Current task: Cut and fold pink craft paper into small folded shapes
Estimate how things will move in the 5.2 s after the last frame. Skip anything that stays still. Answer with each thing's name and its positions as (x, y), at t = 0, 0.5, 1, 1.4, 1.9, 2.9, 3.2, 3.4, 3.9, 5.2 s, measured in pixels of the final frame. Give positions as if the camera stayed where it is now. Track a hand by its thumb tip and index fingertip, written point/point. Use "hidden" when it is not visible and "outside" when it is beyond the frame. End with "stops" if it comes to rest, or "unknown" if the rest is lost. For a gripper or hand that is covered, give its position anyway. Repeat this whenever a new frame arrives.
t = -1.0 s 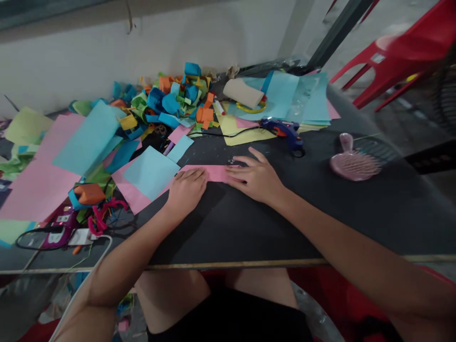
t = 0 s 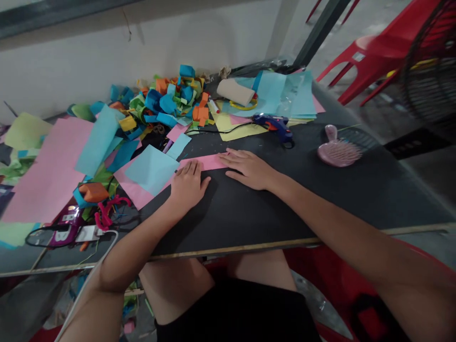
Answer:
left hand: (209, 178)/(202, 163) (206, 183)/(199, 161) (207, 173)/(206, 169) (205, 170)/(206, 172) (208, 173)/(213, 168) (197, 176)/(204, 170) (197, 176)/(208, 167) (203, 178)/(209, 167) (201, 167)/(203, 167) (203, 180)/(196, 158)
right hand: (227, 173)/(216, 159) (195, 184)/(191, 163) (226, 173)/(221, 166) (218, 166)/(216, 165) (219, 167)/(219, 168) (196, 194)/(195, 169) (220, 176)/(222, 154) (228, 173)/(227, 152) (214, 162)/(210, 164) (244, 173)/(234, 155)

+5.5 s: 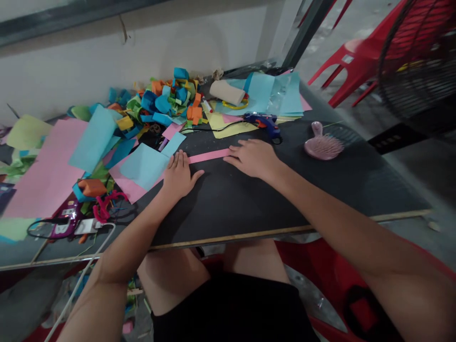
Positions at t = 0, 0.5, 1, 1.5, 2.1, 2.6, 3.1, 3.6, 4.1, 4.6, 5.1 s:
folded pink paper strip: (208, 156) (206, 155) (203, 157) (201, 156) (207, 148) (199, 149) (175, 142) (206, 164) (201, 163) (221, 139) (227, 146)
left hand: (201, 171)/(188, 152) (202, 174)/(187, 154) (203, 172)/(186, 154) (196, 157)/(198, 142) (212, 152)/(211, 150) (200, 143)/(202, 150) (173, 136)/(178, 140) (202, 148)/(201, 155) (158, 132)/(170, 133) (211, 159)/(214, 159) (219, 166)/(216, 172)
right hand: (226, 158)/(226, 154) (195, 174)/(189, 157) (204, 168)/(199, 149) (205, 157)/(202, 142) (209, 150)/(203, 154) (205, 167)/(207, 173) (210, 170)/(214, 176) (204, 182)/(203, 184) (201, 181)/(202, 185) (207, 155)/(208, 167) (229, 129)/(212, 143)

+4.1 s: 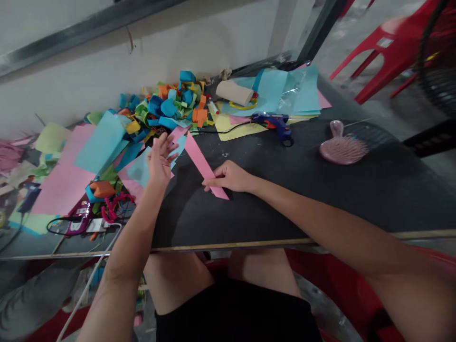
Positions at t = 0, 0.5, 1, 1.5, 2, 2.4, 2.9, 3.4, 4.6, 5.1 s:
folded pink paper strip: (204, 167) (225, 143) (230, 151) (229, 154) (214, 144) (218, 145) (225, 148) (224, 154) (219, 154) (220, 161)
left hand: (161, 137)/(174, 137) (213, 163)/(218, 163) (221, 171)/(219, 176) (217, 173)/(218, 177) (196, 152)/(198, 153) (197, 154)/(200, 154) (215, 167)/(216, 169) (216, 170)/(214, 179) (216, 169)/(215, 174) (217, 175)/(213, 179)
right hand: (203, 185)/(205, 189) (209, 160)/(212, 171) (232, 133)/(216, 146) (247, 118)/(233, 127) (247, 129)/(237, 133) (258, 119)/(241, 132) (211, 165)/(214, 166) (223, 142)/(229, 156) (231, 137)/(234, 145) (215, 178)/(221, 185)

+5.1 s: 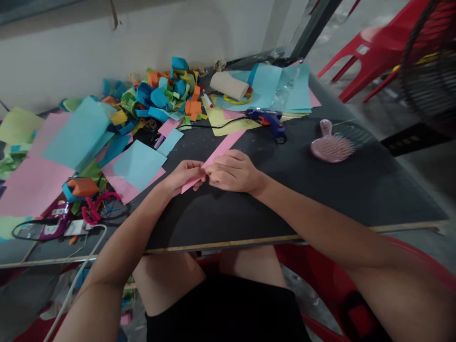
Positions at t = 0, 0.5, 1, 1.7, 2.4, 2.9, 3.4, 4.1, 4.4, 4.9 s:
folded pink paper strip: (214, 158) (210, 164) (207, 164) (204, 157) (206, 162) (206, 160) (203, 157) (199, 156) stops
left hand: (211, 172)/(206, 176) (212, 175)/(201, 181) (206, 175)/(202, 180) (202, 162)/(203, 162) (205, 164)/(207, 163) (206, 165)/(208, 164) (199, 161)/(205, 159) (199, 160)/(204, 158) (193, 159)/(201, 155) (197, 161)/(202, 158)
right hand: (208, 175)/(215, 183) (207, 172)/(215, 178) (215, 166)/(221, 173) (211, 156)/(207, 152) (216, 162)/(216, 166) (217, 159)/(222, 166) (226, 155)/(232, 157) (230, 153)/(234, 155) (239, 147)/(247, 145) (216, 156)/(214, 151)

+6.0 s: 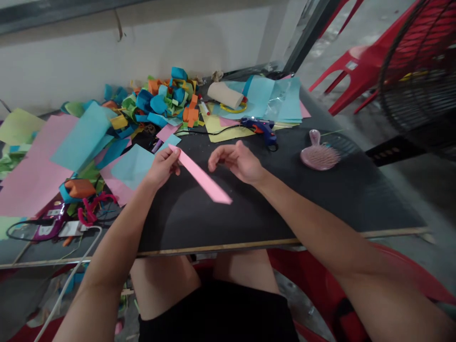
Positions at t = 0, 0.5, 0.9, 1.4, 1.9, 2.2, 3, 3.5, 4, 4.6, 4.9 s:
folded pink paper strip: (199, 175) (198, 174) (189, 164) (186, 167) (182, 167) (185, 167) (180, 165) (183, 166) (184, 167) (194, 159) (208, 160)
left hand: (181, 150)/(181, 158) (180, 154)/(187, 144) (193, 168)/(200, 164) (194, 166)/(196, 166) (194, 167)/(194, 168) (194, 167)/(195, 167) (187, 164)/(189, 164) (191, 166)/(193, 166) (194, 168)/(197, 168) (190, 162)/(190, 163) (193, 166)/(195, 165)
right hand: (224, 154)/(205, 163) (205, 168)/(199, 172) (208, 161)/(202, 163) (208, 164)/(202, 158) (210, 165)/(207, 163) (213, 164)/(210, 164) (219, 161)/(220, 158) (218, 163)/(217, 161) (210, 167)/(206, 162) (221, 156)/(216, 147) (216, 162)/(208, 152)

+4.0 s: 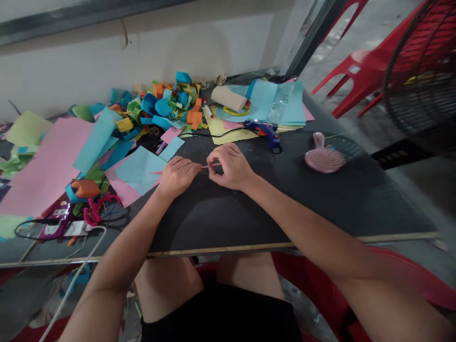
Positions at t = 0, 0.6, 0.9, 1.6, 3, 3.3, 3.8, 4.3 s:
folded pink paper strip: (188, 168) (198, 160) (212, 161) (210, 165) (204, 162) (199, 161) (197, 158) (200, 141)
left hand: (198, 169)/(201, 169) (195, 163)/(195, 164) (197, 166)/(199, 166) (202, 168)/(205, 168) (193, 167)/(201, 164) (192, 165)/(199, 163) (189, 161)/(194, 160) (194, 153)/(198, 160)
right hand: (214, 168)/(210, 163) (225, 157)/(221, 148) (220, 163)/(213, 153) (214, 168)/(206, 162) (225, 162)/(224, 161) (231, 158)/(231, 155) (241, 150)/(238, 145) (214, 158)/(212, 151)

